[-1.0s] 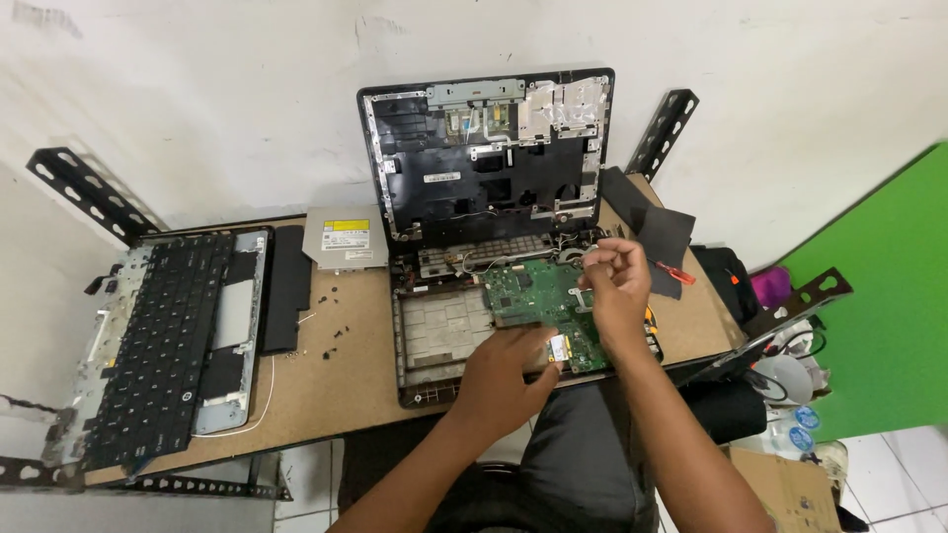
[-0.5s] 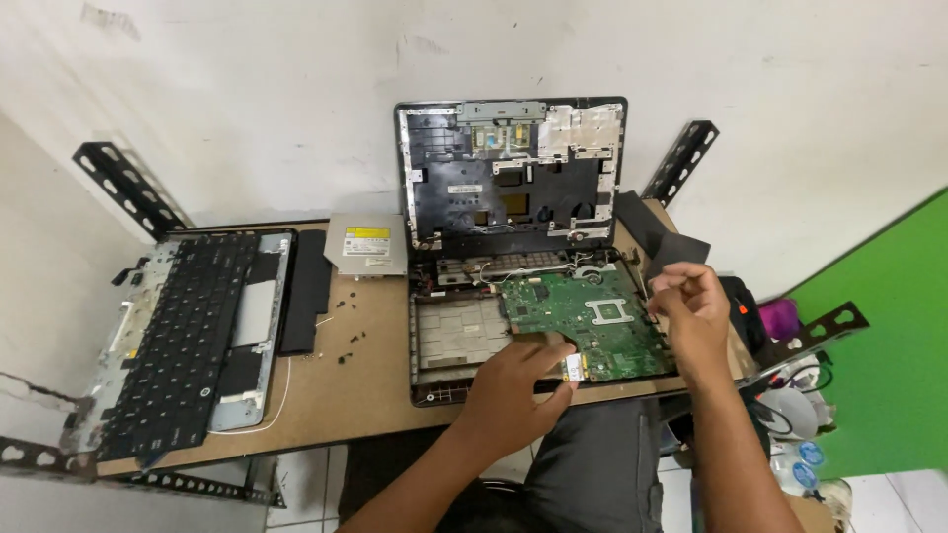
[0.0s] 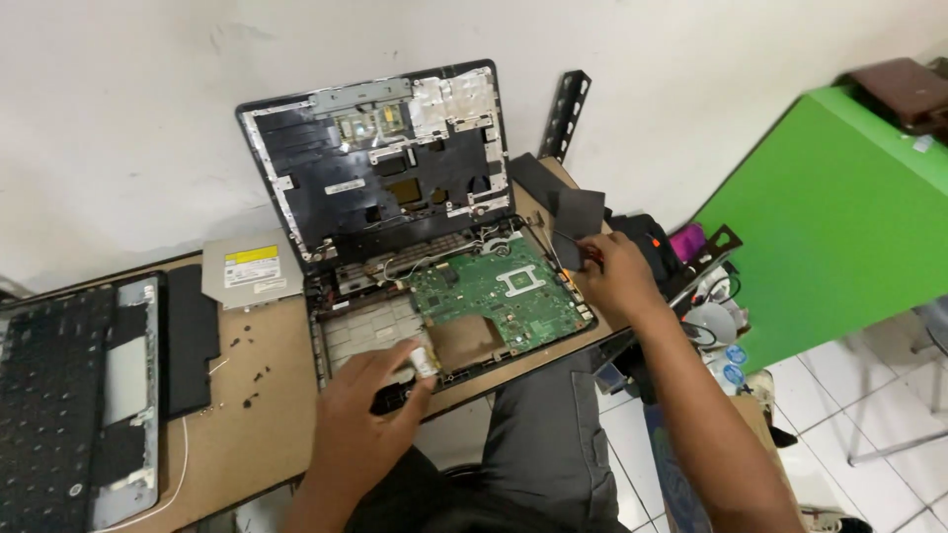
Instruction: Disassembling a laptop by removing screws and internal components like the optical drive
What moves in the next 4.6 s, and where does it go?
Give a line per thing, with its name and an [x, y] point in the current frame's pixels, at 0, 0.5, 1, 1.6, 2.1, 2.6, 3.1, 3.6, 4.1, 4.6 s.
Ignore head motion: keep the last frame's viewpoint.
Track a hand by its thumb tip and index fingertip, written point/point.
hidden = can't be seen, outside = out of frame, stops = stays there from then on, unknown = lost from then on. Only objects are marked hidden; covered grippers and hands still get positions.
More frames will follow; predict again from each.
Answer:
small wireless card with white label: [424, 361] [362, 371] [359, 366] [361, 364] [361, 360] [382, 361] [450, 320] [439, 316] [444, 329] [444, 336]
dark gray flexible sheet: [578, 222] [578, 222] [574, 224] [590, 213] [595, 231] [572, 236] [505, 293] [461, 325] [462, 332] [467, 352]
small red screwdriver: [584, 258] [568, 269] [559, 268] stops
left hand: [428, 382]/[417, 340] [374, 388]/[353, 352] [369, 385]/[348, 350] [370, 386]/[349, 347] [368, 382]/[349, 345] [388, 382]/[374, 345] [453, 342]/[441, 303] [441, 332]/[427, 303] [458, 332]/[444, 323] [451, 353]/[439, 320]
right hand: [585, 268]/[580, 244] [566, 264]/[559, 256] [574, 252]/[616, 210] [602, 220]/[605, 203] [618, 221]/[605, 208] [592, 232]/[590, 226] [508, 306]/[520, 260] [475, 285]/[476, 297] [449, 323]/[472, 310] [456, 326]/[464, 321]

